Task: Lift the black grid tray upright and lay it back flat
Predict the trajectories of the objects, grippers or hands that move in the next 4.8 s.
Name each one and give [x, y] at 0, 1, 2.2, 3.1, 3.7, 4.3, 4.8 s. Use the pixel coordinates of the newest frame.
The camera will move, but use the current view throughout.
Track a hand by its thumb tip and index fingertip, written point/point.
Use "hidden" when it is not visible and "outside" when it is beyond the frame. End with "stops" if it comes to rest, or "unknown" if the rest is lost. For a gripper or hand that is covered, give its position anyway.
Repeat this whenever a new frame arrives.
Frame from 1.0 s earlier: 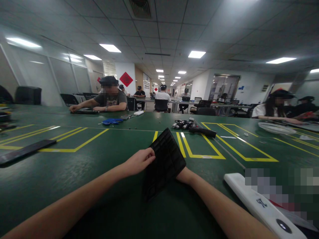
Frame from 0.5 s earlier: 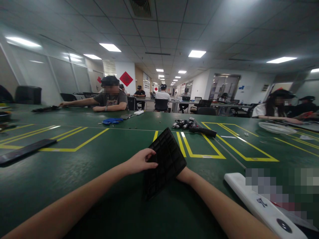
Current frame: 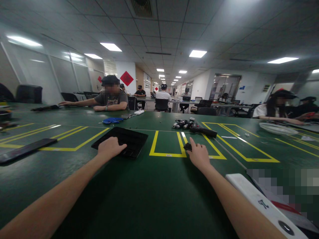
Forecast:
black plastic grid tray: [121, 142] [115, 144] [119, 144] [165, 151] [166, 161] stops
small black device with white label: [189, 147] [196, 153] [192, 149] hidden hidden hidden hidden
left hand: [128, 143]/[119, 145] [156, 160]/[159, 152] [118, 132]/[115, 136] [157, 153]/[154, 153] [156, 159]/[155, 155] [152, 153]/[152, 153] [152, 159]/[154, 161]
right hand: [188, 150]/[191, 138] [166, 158]/[166, 151] [190, 152]/[193, 149] [167, 163]/[163, 153] [164, 166]/[159, 155] [163, 165]/[159, 152] [165, 166]/[161, 153]

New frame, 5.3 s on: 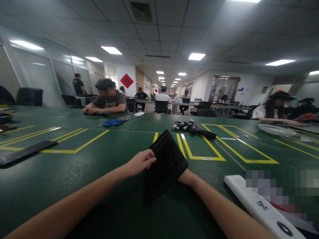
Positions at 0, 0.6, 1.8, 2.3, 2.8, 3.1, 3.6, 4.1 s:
black plastic grid tray: [165, 165] [165, 165] [122, 145] [120, 147] [120, 147] [120, 147] [120, 147] hidden
left hand: [156, 160]/[153, 162] [154, 161]/[154, 161] [127, 146]/[119, 150] [150, 160]/[158, 155] [167, 191]/[174, 177] [163, 174]/[165, 168] [142, 148]/[143, 148] unknown
right hand: [164, 167]/[160, 155] [163, 166]/[159, 154] [190, 154]/[193, 142] [158, 170]/[161, 156] [183, 153]/[184, 147] [189, 152]/[192, 152] stops

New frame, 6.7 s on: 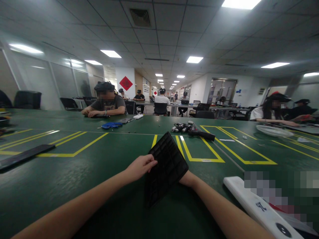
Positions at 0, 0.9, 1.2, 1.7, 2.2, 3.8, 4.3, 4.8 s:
black plastic grid tray: [166, 167] [166, 167] [166, 168] [111, 144] hidden [92, 152] [94, 150] [107, 147]
small black device with white label: hidden hidden hidden [193, 151] [200, 155] [196, 154] [196, 154] [192, 154]
left hand: [157, 163]/[152, 167] [154, 162]/[152, 159] [157, 171]/[156, 162] [120, 143]/[110, 149] unknown
right hand: [164, 170]/[159, 158] [163, 171]/[159, 159] [164, 172]/[161, 157] [192, 154]/[193, 140] [186, 155]/[189, 143] [193, 156]/[194, 154] [193, 156]/[194, 153] [190, 155]/[191, 150]

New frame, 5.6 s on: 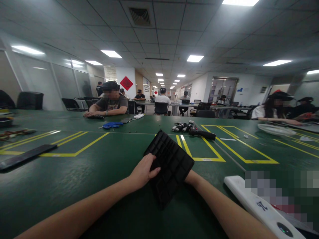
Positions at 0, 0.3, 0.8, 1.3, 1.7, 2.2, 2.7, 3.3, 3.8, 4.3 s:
black plastic grid tray: [167, 165] [169, 167] [168, 166] [168, 166] [168, 166] [167, 166] [168, 166] [167, 166] [166, 167] [110, 145]
left hand: [159, 168]/[157, 162] [159, 169]/[159, 163] [151, 155]/[148, 158] [156, 160]/[153, 163] [157, 160]/[154, 163] [157, 161]/[155, 164] [152, 159]/[154, 158] [151, 170]/[160, 158] [158, 166]/[154, 160] [115, 146]/[106, 152]
right hand: [167, 170]/[164, 160] [166, 171]/[162, 161] [166, 170]/[162, 161] [165, 170]/[162, 162] [165, 170]/[162, 162] [164, 170]/[161, 162] [165, 170]/[161, 160] [164, 170]/[160, 157] [163, 170]/[158, 157] [190, 156]/[191, 141]

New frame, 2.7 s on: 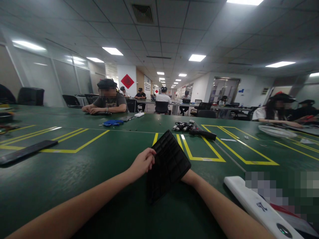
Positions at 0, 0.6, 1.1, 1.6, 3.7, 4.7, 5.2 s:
black plastic grid tray: [168, 165] [168, 165] [166, 165] [111, 143] [107, 147] [166, 166] [164, 166]
left hand: [153, 157]/[155, 157] [152, 168]/[161, 156] [158, 164]/[155, 158] [115, 143]/[107, 149] [107, 148]/[100, 148] [160, 167]/[157, 161] [121, 148]/[122, 143]
right hand: [166, 168]/[162, 159] [165, 168]/[161, 155] [164, 168]/[159, 155] [191, 155]/[192, 140] [190, 155]/[191, 150] [164, 170]/[159, 159] [163, 169]/[158, 158]

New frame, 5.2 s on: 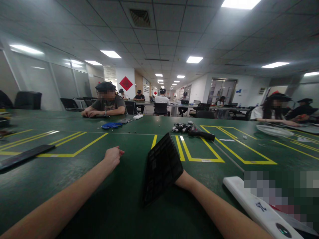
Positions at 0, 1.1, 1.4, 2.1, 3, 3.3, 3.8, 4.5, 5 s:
black plastic grid tray: [162, 168] [162, 168] [161, 168] [161, 168] [161, 169] [162, 169] [160, 162] [92, 151] [91, 151]
left hand: [119, 151]/[121, 146] [156, 161]/[153, 164] [156, 160]/[153, 164] [156, 161]/[151, 167] [149, 156]/[148, 158] [155, 164]/[153, 159] [150, 162]/[146, 157] [104, 142]/[96, 147] [138, 156]/[138, 158]
right hand: [161, 171]/[156, 161] [162, 169]/[158, 170] [161, 169]/[156, 168] [161, 170]/[157, 166] [160, 172]/[153, 161] [160, 171]/[154, 160] [164, 170]/[159, 157] [190, 155]/[193, 141] [157, 175]/[156, 166]

